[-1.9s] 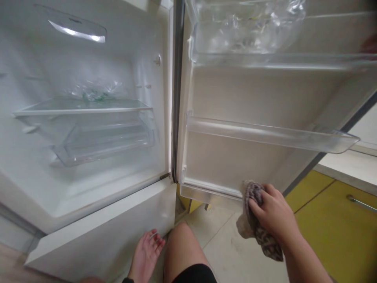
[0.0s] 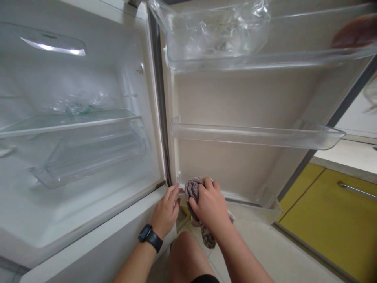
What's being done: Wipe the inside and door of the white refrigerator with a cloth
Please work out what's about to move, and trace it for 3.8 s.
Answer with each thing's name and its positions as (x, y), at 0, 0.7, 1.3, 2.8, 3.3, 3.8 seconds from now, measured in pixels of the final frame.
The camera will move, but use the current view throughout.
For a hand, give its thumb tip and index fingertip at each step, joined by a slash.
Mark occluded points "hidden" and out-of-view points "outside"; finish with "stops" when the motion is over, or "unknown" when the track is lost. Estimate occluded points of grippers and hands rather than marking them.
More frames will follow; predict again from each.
brown and cream patterned cloth: (197, 208) (199, 210) (237, 222) (299, 255) (323, 280) hidden
white refrigerator door with clear shelves: (244, 106) (244, 106) (244, 106) (232, 114) (232, 112) hidden
left hand: (177, 200)/(182, 189) (176, 202)/(182, 190) (175, 204)/(182, 190) (171, 205)/(173, 195) (167, 206)/(168, 193) (160, 203)/(160, 188)
right hand: (195, 195)/(199, 193) (197, 200)/(199, 197) (234, 206)/(238, 204) (310, 240)/(299, 231) (344, 266)/(331, 246) unknown

